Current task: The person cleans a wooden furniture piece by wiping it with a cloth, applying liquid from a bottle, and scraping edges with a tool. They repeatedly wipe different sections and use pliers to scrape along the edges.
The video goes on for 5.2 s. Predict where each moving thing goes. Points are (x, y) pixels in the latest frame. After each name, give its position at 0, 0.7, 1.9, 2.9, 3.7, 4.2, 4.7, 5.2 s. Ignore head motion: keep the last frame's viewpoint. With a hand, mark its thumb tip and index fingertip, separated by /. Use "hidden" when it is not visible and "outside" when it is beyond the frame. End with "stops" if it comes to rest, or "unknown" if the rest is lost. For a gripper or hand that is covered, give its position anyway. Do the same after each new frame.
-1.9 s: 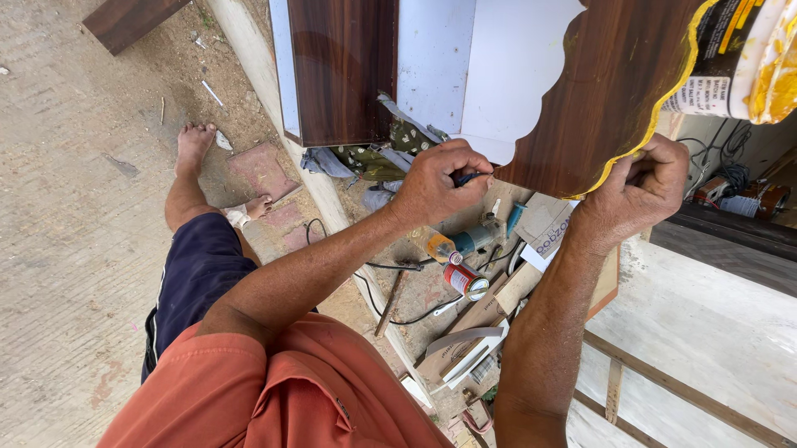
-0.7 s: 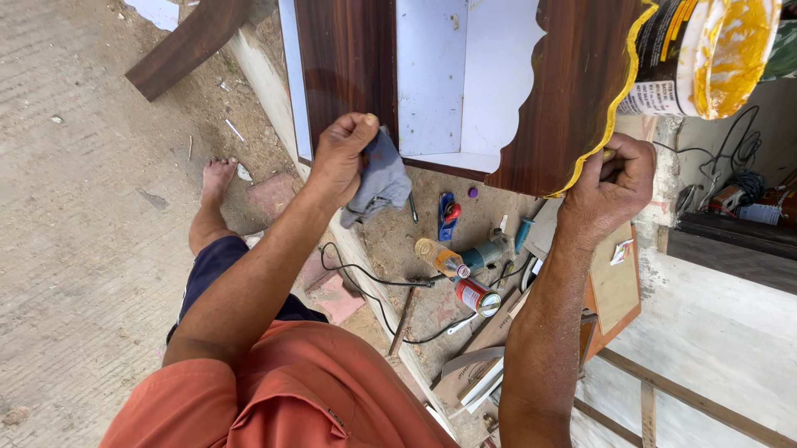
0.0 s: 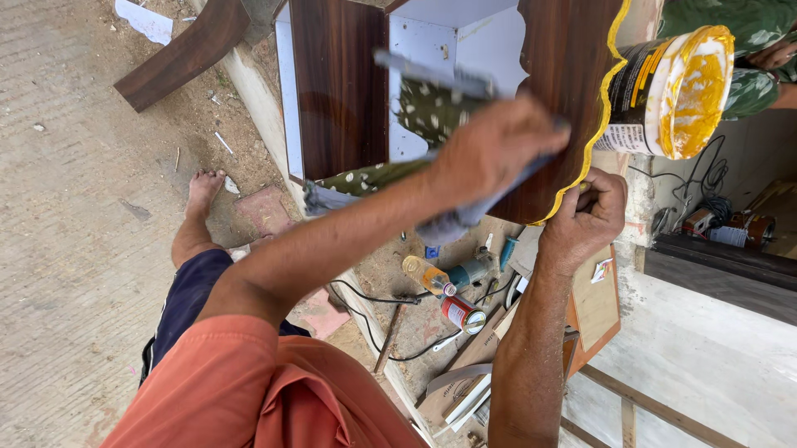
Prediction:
grey and green polka-dot cloth: (430, 143) (438, 84) (459, 44) (452, 96) (436, 98) (417, 22) (408, 46) (412, 70)
left hand: (544, 142)/(567, 136) (555, 131)/(568, 118) (555, 142)/(567, 129) (534, 202)/(534, 189) (526, 170)/(531, 162) (514, 86)/(516, 82) (505, 106)/(509, 96) (510, 139)/(507, 132)
right hand: (570, 175)/(577, 174) (563, 187)/(568, 187) (547, 202)/(557, 202) (544, 200)/(556, 202) (547, 202)/(559, 207) (552, 209)/(562, 215) stops

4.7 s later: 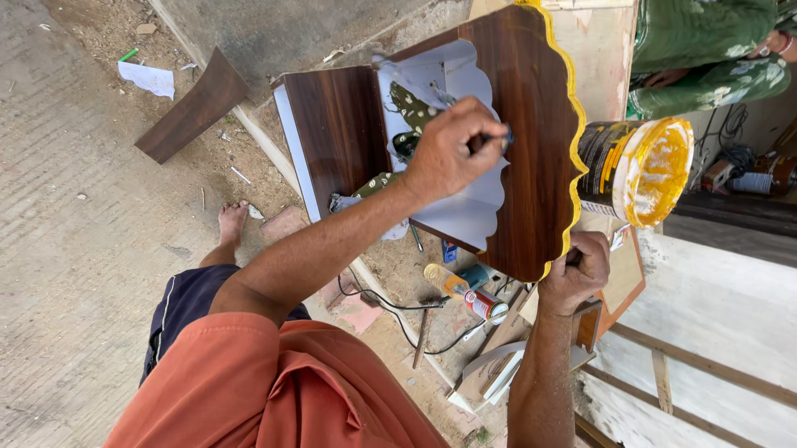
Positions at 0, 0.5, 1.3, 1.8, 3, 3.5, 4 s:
grey and green polka-dot cloth: (401, 143) (407, 161) (412, 158) (410, 168) (395, 99) (387, 103) (383, 95)
left hand: (497, 157)/(499, 148) (505, 187)/(501, 183) (528, 192)/(524, 191) (539, 196)/(538, 187) (525, 65)/(525, 59) (503, 51)/(501, 47) (513, 48)/(510, 38)

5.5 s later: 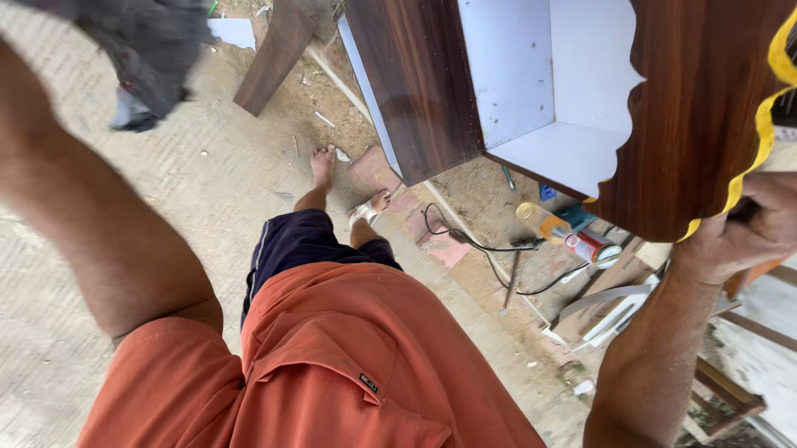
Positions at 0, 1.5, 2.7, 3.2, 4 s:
grey and green polka-dot cloth: (143, 50) (362, 155) (449, 285) (488, 291) (375, 192)
left hand: outside (406, 136)/(407, 128) (383, 198)/(383, 192) (431, 223)/(433, 213) (288, 104)/(304, 103)
right hand: (709, 180)/(727, 183) (695, 143)/(713, 148) (471, 221)/(479, 207) (388, 253)/(390, 233) (343, 179)/(346, 168)

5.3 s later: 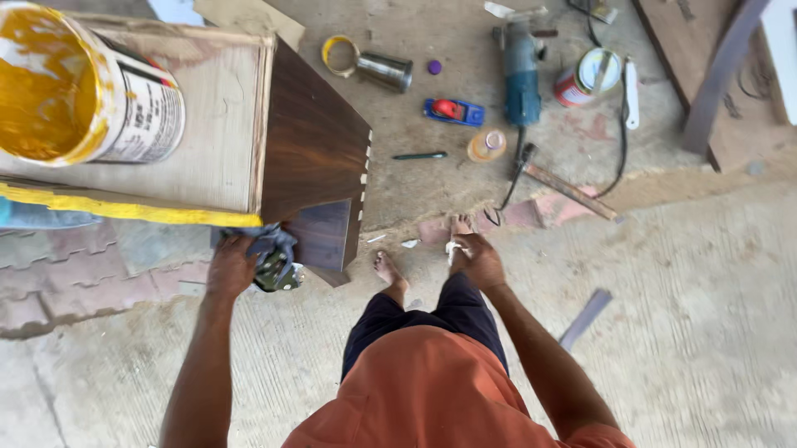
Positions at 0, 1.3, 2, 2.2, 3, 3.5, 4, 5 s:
grey and green polka-dot cloth: (271, 253) (337, 269) stops
blue-handled pliers: hidden outside outside outside (412, 26) (390, 275) (341, 260) (253, 192)
left hand: (262, 247)/(260, 235) (403, 76)/(396, 71) outside outside (420, 42)/(415, 52) (392, 248)/(386, 249) (362, 282)/(360, 268) (278, 212)/(274, 203)
right hand: (455, 247)/(453, 233) (478, 84)/(470, 63) (484, 98)/(473, 79) (484, 98)/(473, 80) (478, 92)/(468, 71) (451, 247)/(430, 221) (349, 259)/(346, 255) (264, 205)/(265, 177)

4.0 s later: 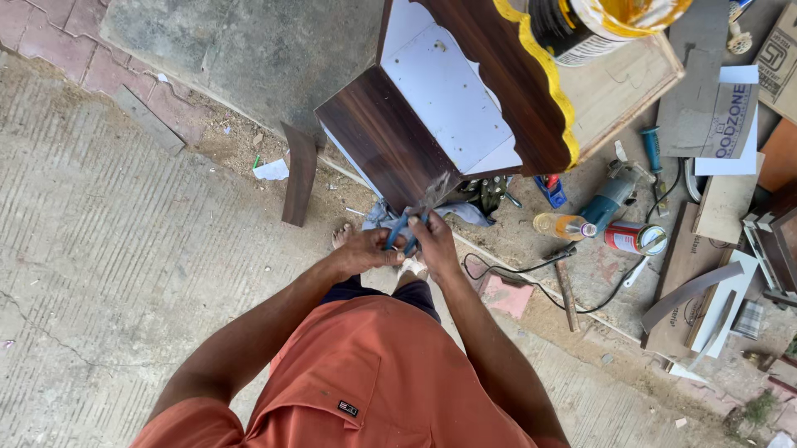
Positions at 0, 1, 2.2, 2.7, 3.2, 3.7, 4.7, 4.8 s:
blue-handled pliers: (413, 218) (388, 103) (387, 116) (392, 111) (391, 117) (383, 126) (387, 110) (387, 110)
left hand: (411, 247)/(406, 234) (382, 134)/(381, 124) (368, 154)/(391, 145) (388, 138)/(392, 150) (395, 140)/(392, 157) (396, 151)/(387, 162) (379, 148)/(399, 143) (381, 141)/(397, 144)
right hand: (409, 220)/(404, 215) (382, 120)/(401, 101) (399, 132)/(427, 105) (400, 133)/(427, 108) (400, 137)/(427, 114) (393, 143)/(413, 130) (397, 125)/(423, 96) (397, 126)/(423, 97)

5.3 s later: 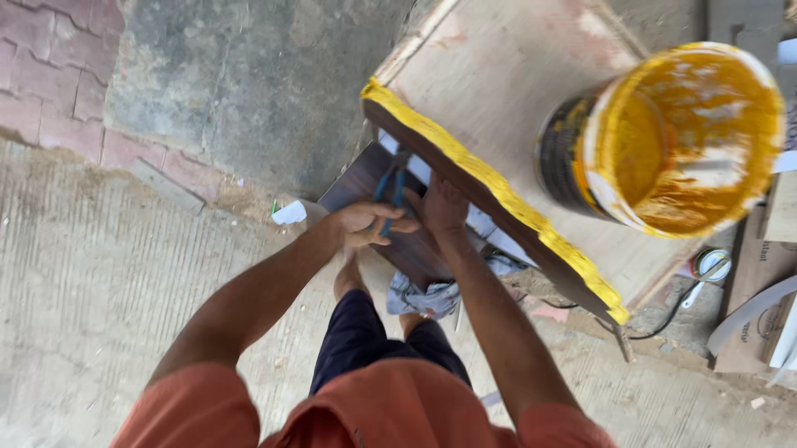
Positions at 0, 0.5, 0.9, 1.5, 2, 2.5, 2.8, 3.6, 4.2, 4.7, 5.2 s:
blue-handled pliers: (394, 184) (386, 207) (383, 199) (369, 203) (374, 214) (380, 225) (383, 232) (288, 190) (429, 164) (459, 156) (472, 160)
left hand: (409, 208)/(419, 218) (383, 225)/(402, 219) (373, 219)/(393, 218) (391, 214)/(385, 222) (379, 206)/(378, 217) (393, 206)/(395, 216) (380, 250)/(377, 259) (295, 230)/(299, 213) (420, 198)/(442, 174) (469, 162)/(483, 159) (482, 151)/(498, 161)
right hand: (403, 191)/(433, 157) (395, 189)/(419, 161) (396, 186)/(431, 168) (391, 191)/(405, 181) (379, 225)/(396, 215) (377, 224)/(401, 212) (389, 196)/(422, 183) (394, 185)/(403, 137) (413, 189)/(446, 146) (481, 182)/(502, 152) (487, 166)/(496, 143)

